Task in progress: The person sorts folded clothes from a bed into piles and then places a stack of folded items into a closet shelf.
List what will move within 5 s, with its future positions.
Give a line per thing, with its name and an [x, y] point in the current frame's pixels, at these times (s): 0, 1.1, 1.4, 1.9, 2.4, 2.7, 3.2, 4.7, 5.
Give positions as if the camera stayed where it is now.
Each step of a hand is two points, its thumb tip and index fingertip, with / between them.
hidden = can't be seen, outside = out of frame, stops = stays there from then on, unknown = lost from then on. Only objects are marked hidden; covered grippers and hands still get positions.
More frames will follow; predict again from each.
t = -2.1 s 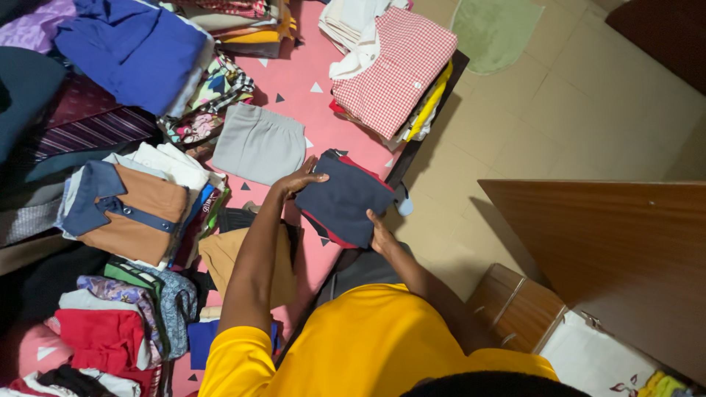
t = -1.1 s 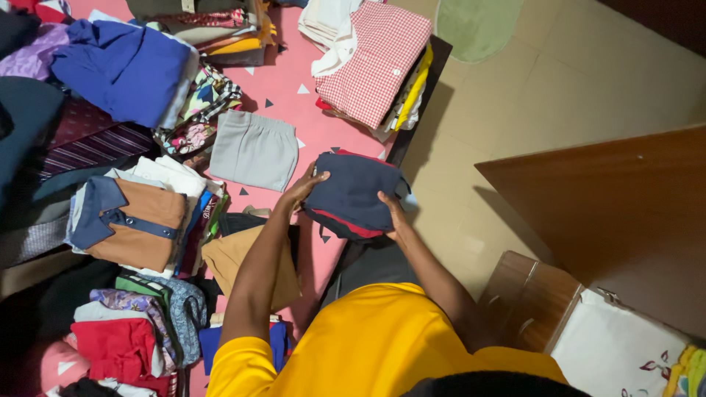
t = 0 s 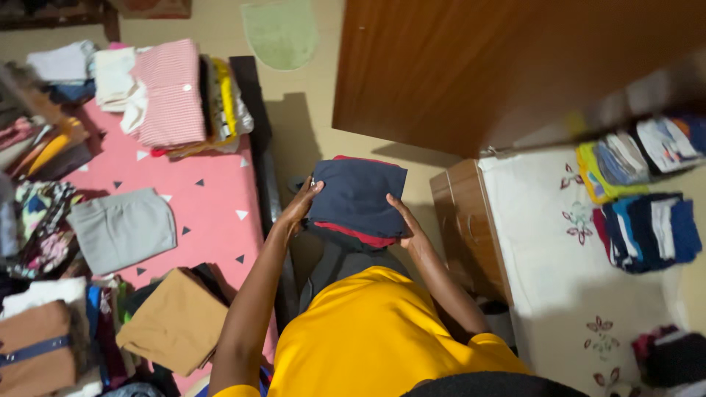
stack of folded navy and red clothes: [357, 200] [551, 202] [576, 214] [574, 223] [617, 214] [637, 200] [610, 183] [581, 171] [586, 170]
left hand: [323, 183]/[310, 176] [545, 166]/[528, 158] [572, 178]/[550, 168] [589, 185]/[567, 184] [632, 176]/[615, 168] [650, 164]/[631, 153] [617, 153]/[602, 147] [559, 154]/[547, 164] [569, 152]/[555, 161]
right hand: [390, 196]/[376, 195] [588, 215]/[565, 206] [608, 240]/[595, 226] [596, 248]/[571, 235] [637, 238]/[624, 235] [656, 222]/[639, 218] [632, 199]/[617, 194] [604, 183]/[599, 185] [614, 186]/[608, 191]

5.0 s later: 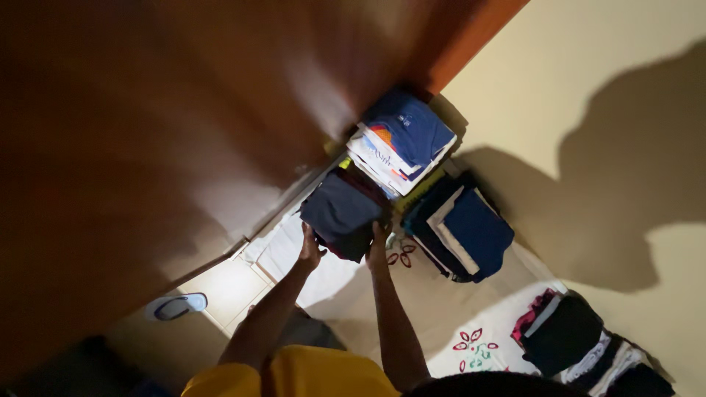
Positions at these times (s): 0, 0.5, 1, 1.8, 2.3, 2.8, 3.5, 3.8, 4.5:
stack of folded navy and red clothes: [344, 213] [345, 218] [340, 211] [339, 207] [337, 205] [338, 199] [336, 204] [341, 204] [343, 201]
left hand: [304, 215]/[313, 213] [292, 208]/[312, 210] [295, 202]/[318, 203] [294, 213]/[316, 208] [300, 199]/[317, 191] [302, 199]/[320, 189] [307, 200]/[308, 199] [332, 220]/[301, 196] [336, 216]/[318, 185]
right hand: [377, 222]/[389, 213] [386, 213]/[375, 208] [377, 205]/[365, 197] [371, 210]/[373, 201] [352, 207]/[392, 207] [311, 203]/[312, 185] [339, 217]/[355, 198] [333, 234]/[363, 212] [330, 228]/[361, 202]

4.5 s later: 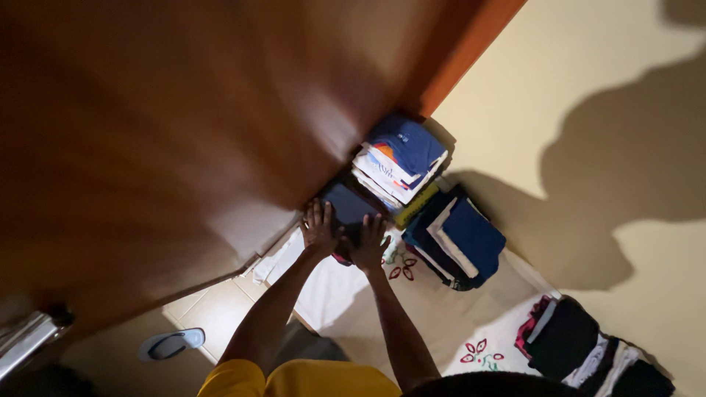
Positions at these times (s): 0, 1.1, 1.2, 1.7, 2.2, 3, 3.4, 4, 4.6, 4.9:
left hand: [343, 228]/[326, 200] [249, 321]/[218, 297] [237, 327]/[203, 306] [171, 378]/[126, 371] outside outside outside outside outside outside
right hand: [338, 238]/[366, 213] [269, 304]/[273, 271] [258, 312]/[260, 278] [213, 349]/[199, 315] outside/[157, 365] outside outside outside outside outside

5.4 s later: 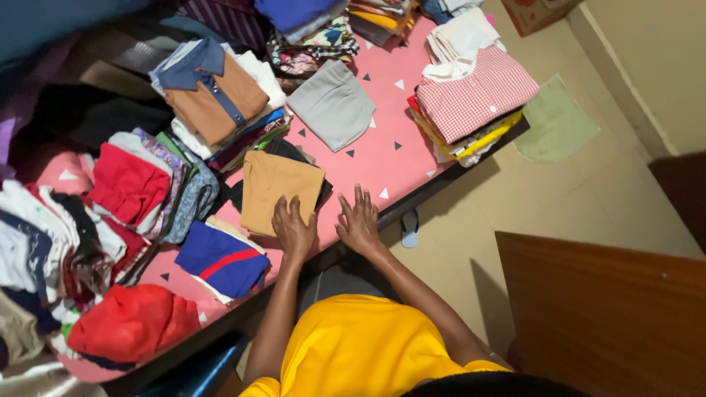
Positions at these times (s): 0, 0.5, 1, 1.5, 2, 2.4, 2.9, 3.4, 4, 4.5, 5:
folded tan shorts: [280, 192] [280, 192] [280, 192] [280, 192] [280, 192] [281, 194] [275, 181] [281, 173] [347, 205] [302, 192] [298, 191]
left hand: [313, 215]/[295, 195] [316, 214]/[304, 191] [349, 231]/[348, 204] [339, 234]/[339, 209] [294, 245]/[290, 210] [284, 246]/[287, 209] [257, 219]/[260, 192] [260, 204]/[260, 191] [294, 217]/[308, 206] [271, 211]/[268, 188] [269, 206]/[262, 188]
right hand: [337, 226]/[341, 194] [325, 227]/[341, 197] [349, 239]/[370, 218] [341, 247]/[356, 223] [310, 224]/[320, 208] [305, 218]/[306, 213] [306, 206]/[303, 199] [296, 219]/[306, 198] [359, 219]/[355, 208] [308, 208]/[310, 193] [304, 206]/[314, 192]

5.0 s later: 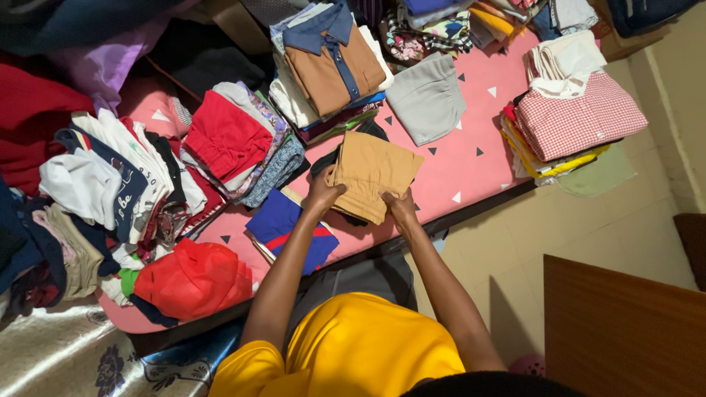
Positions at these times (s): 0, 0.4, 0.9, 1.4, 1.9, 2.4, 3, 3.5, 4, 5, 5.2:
folded tan shorts: [374, 176] [374, 175] [375, 175] [383, 171] [384, 168] [389, 165] [393, 158] [397, 153] [392, 158] [375, 167] [382, 160]
left hand: [346, 185]/[339, 166] [348, 192]/[327, 170] [352, 190]/[327, 174] [349, 167]/[348, 170] [345, 168]/[344, 166] [346, 171]/[343, 169] [344, 174]/[345, 175] [365, 162]/[363, 165] [371, 155]/[368, 162] [343, 176]/[347, 171] [348, 177]/[356, 165]
right hand: [381, 192]/[390, 180] [366, 198]/[382, 172] [349, 225]/[358, 185] [359, 221]/[375, 181] [355, 216]/[375, 180] [366, 212]/[384, 173] [385, 200]/[400, 168] [393, 192]/[402, 174] [380, 202]/[394, 167] [364, 215]/[376, 185] [413, 195]/[437, 183]

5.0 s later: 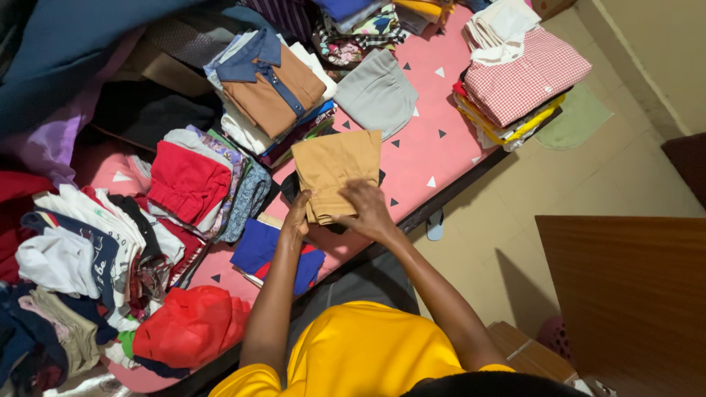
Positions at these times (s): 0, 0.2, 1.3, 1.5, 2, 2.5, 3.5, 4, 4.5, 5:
folded tan shorts: [336, 174] [341, 166] [448, 196] [461, 211] [497, 248] [552, 317] outside outside outside outside
left hand: [313, 190]/[317, 184] [315, 190]/[322, 176] [404, 196]/[416, 186] [407, 177]/[420, 178] [463, 233]/[455, 201] [535, 285]/[520, 273] outside outside outside outside
right hand: [339, 223]/[342, 191] [380, 192]/[403, 174] [457, 235]/[453, 220] [475, 253]/[469, 234] [506, 295]/[512, 278] [560, 361]/[553, 341] outside outside outside outside

